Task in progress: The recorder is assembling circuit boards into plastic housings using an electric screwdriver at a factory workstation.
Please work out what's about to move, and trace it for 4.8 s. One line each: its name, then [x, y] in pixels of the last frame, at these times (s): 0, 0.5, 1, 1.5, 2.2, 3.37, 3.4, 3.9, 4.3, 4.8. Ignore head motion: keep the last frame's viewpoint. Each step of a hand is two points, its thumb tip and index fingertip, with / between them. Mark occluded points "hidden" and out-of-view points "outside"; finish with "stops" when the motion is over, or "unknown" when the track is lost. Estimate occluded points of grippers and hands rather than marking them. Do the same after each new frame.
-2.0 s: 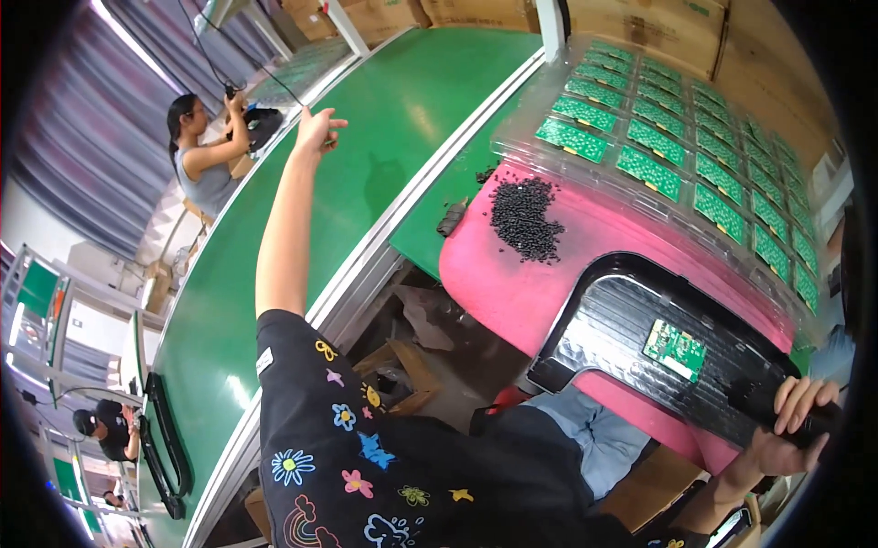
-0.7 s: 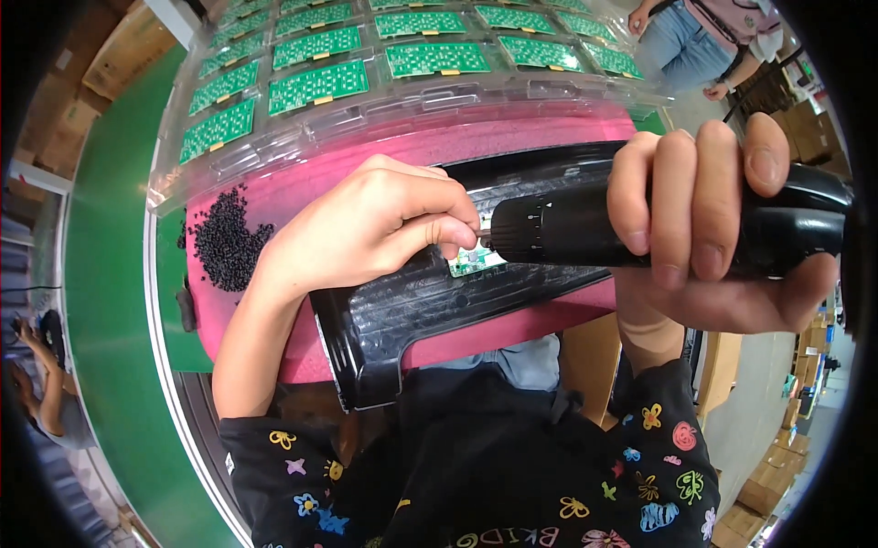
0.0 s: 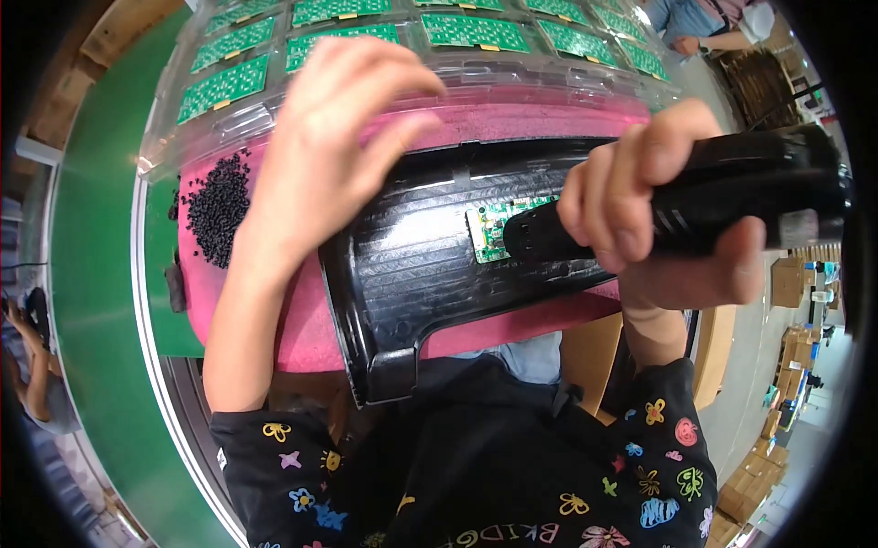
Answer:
black electric screwdriver: [679, 199] [636, 225] [667, 225] [669, 222] [673, 220] [700, 141] [699, 138] [700, 145] [639, 94] [628, 119]
black plastic housing with circuit board: [501, 247] [501, 247] [501, 247] [501, 247] [501, 247] [501, 247] [501, 247] [501, 247] [501, 247] [575, 233]
left hand: [420, 128]/[428, 88] [357, 110]/[356, 63] [359, 89]/[351, 51] [357, 86]/[351, 50] [360, 86]/[351, 50] [351, 90]/[351, 51] [351, 90]/[352, 50] [353, 92]/[351, 52] [356, 91]/[353, 51] [422, 174]/[416, 147]
right hand: [788, 240]/[666, 144] [573, 315]/[582, 228] [610, 296]/[594, 205] [681, 309]/[595, 186] [660, 352]/[552, 194] [739, 158]/[652, 112] [738, 157]/[651, 113] [737, 170]/[644, 119] [700, 88]/[684, 88] [718, 320]/[695, 340]

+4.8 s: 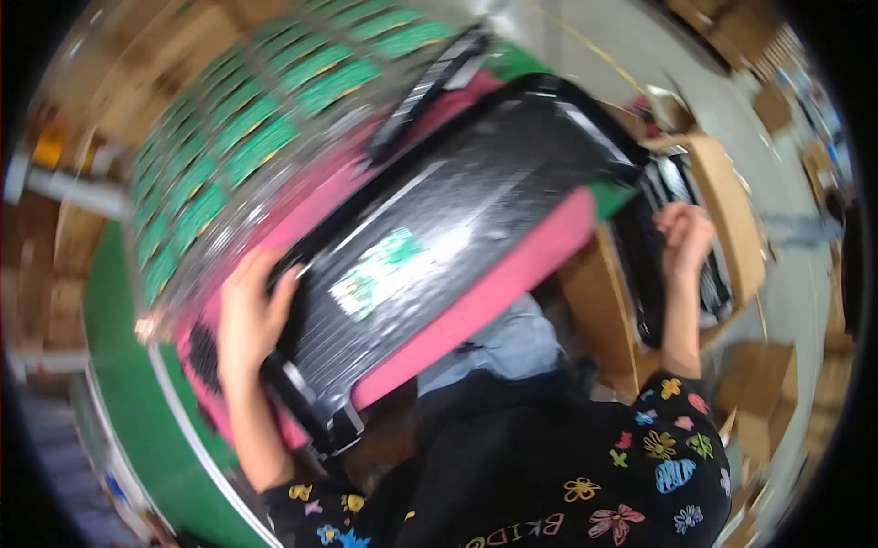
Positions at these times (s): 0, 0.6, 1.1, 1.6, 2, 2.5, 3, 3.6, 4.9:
black plastic housing with circuit board: [432, 240] [285, 97] [115, 471] [167, 470] [172, 485] stops
black plastic housing: hidden [647, 252] [647, 252] [647, 252] [651, 252] [737, 223] [368, 321] [361, 310] [348, 263]
green circuit board: [261, 148] [261, 148] [261, 148] [261, 148] [261, 148] [261, 148] [261, 148] [265, 151] [368, 275]
left hand: [299, 269]/[286, 252] [140, 410]/[123, 405] [144, 519]/[134, 498] [166, 468]/[166, 468] [155, 342]/[146, 320] [251, 242]/[255, 228] [320, 289]/[310, 251] [303, 286]/[301, 263] [331, 327]/[314, 272]
right hand: [691, 204]/[677, 240] [587, 317]/[594, 318] [600, 302]/[608, 295] [641, 267]/[661, 265] [628, 282]/[637, 271] [748, 234]/[744, 229] [536, 316]/[535, 321] [280, 154]/[243, 132] [421, 270]/[385, 220]

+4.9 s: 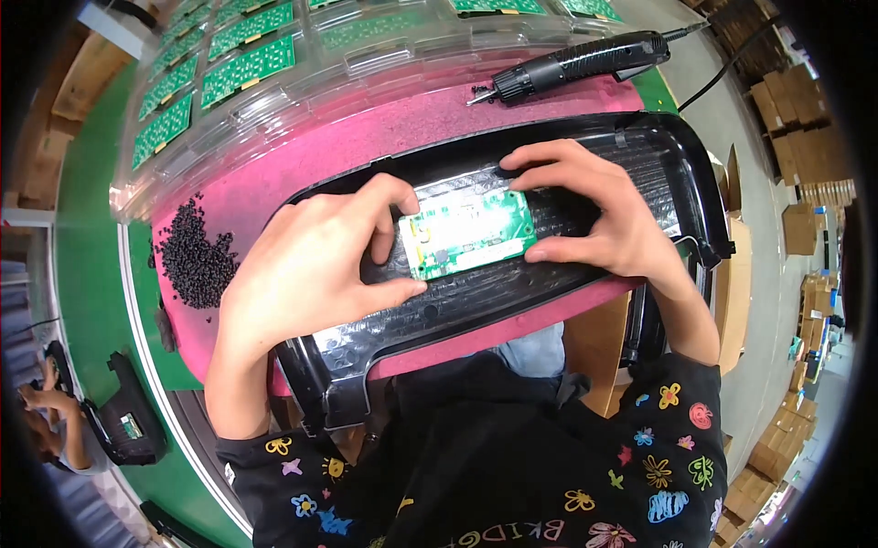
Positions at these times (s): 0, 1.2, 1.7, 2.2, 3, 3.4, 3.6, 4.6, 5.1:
green circuit board: [469, 233] [449, 218] hidden hidden hidden hidden hidden hidden hidden
left hand: [397, 281]/[404, 205] [390, 279]/[385, 204] [312, 122]/[313, 102] [543, 24]/[538, 20] [575, 27]/[568, 23] [538, 22]/[531, 17] [492, 15]/[484, 9] unknown
right hand: [537, 255]/[523, 182] [511, 246]/[496, 169] [430, 157]/[437, 108] [484, 77]/[510, 68] [523, 77]/[552, 72] [496, 87]/[526, 80] unknown

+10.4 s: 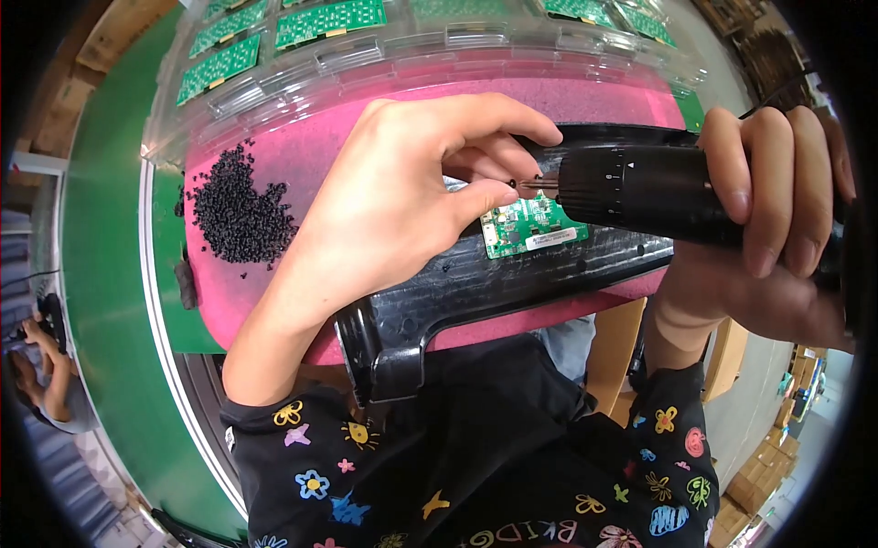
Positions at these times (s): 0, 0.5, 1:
black electric screwdriver: [686, 196] [690, 204] [662, 159]
left hand: [498, 187]/[539, 135] [513, 197]/[555, 137] [445, 261]/[460, 234]

